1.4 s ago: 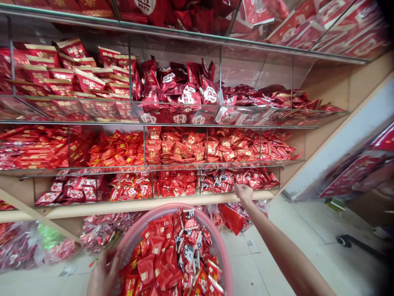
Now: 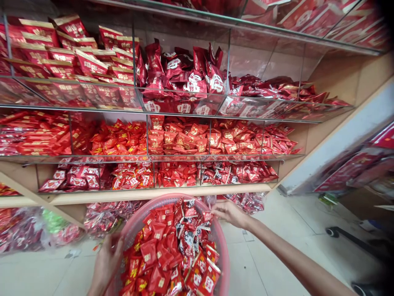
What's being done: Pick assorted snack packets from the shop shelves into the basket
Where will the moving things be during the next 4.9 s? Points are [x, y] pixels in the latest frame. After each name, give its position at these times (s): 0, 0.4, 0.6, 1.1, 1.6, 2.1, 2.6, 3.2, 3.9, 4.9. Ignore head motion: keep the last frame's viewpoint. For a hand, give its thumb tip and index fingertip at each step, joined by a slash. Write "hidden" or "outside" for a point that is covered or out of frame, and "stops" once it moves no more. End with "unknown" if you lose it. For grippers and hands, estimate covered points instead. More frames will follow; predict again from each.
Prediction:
small red, black and white candy packet: hidden hidden hidden hidden hidden [219, 171] [188, 204] [189, 208] stops
right hand: [213, 211]/[212, 216] [207, 228]/[210, 233] unknown

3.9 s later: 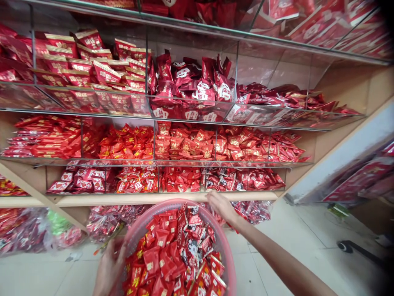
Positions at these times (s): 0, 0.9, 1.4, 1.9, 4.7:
small red, black and white candy packet: hidden hidden [217, 182] [202, 233] hidden
left hand: [127, 243]/[125, 243] [128, 243]/[125, 244] [128, 243]/[126, 243] [127, 244]/[125, 244] [100, 103]/[125, 125]
right hand: [210, 201]/[204, 198] [209, 170]/[208, 173] [221, 182]/[224, 184] [207, 228]/[210, 231] unknown

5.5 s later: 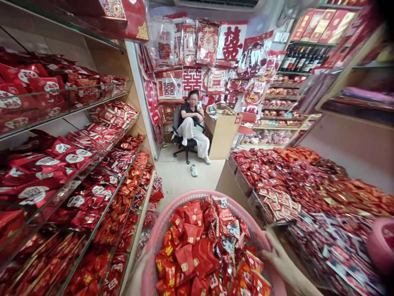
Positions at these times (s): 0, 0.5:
pink plastic basket: [208, 251] [254, 275]
left hand: [152, 249]/[152, 238] [193, 263]/[189, 247]
right hand: [261, 250]/[254, 233] outside/[317, 271]

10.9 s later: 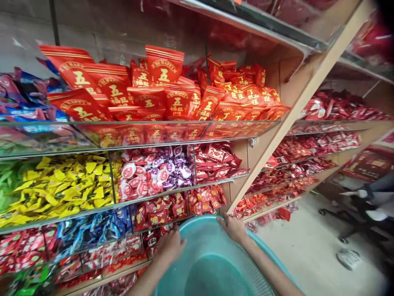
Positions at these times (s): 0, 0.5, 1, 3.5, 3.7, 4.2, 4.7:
teal plastic basket: [214, 267] [203, 276] [198, 278] [230, 273] [235, 275] outside outside
red snack packet with yellow print: hidden hidden hidden [213, 260] [217, 261] [200, 262] [176, 292]
left hand: [187, 239]/[182, 231] [177, 231]/[173, 227] [171, 234]/[168, 230] [183, 248]/[177, 246] [184, 250]/[179, 246] [159, 249]/[150, 243] [136, 276]/[121, 283]
right hand: [219, 218]/[223, 219] [208, 221]/[212, 220] [199, 211]/[204, 220] [236, 219]/[233, 219] [246, 222]/[246, 221] [246, 240]/[245, 243] unknown

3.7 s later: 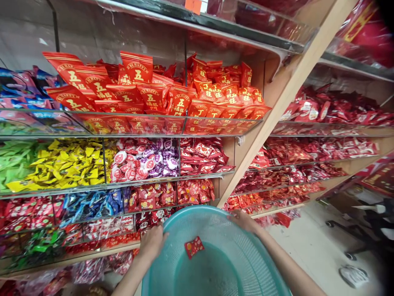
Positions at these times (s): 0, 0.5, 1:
teal plastic basket: [208, 260] [176, 277] outside
red snack packet with yellow print: [195, 247] [176, 243] [153, 264]
left hand: [166, 233]/[163, 229] [142, 227]/[137, 222] [120, 245]/[108, 249]
right hand: [229, 217]/[229, 216] [220, 230]/[219, 233] unknown

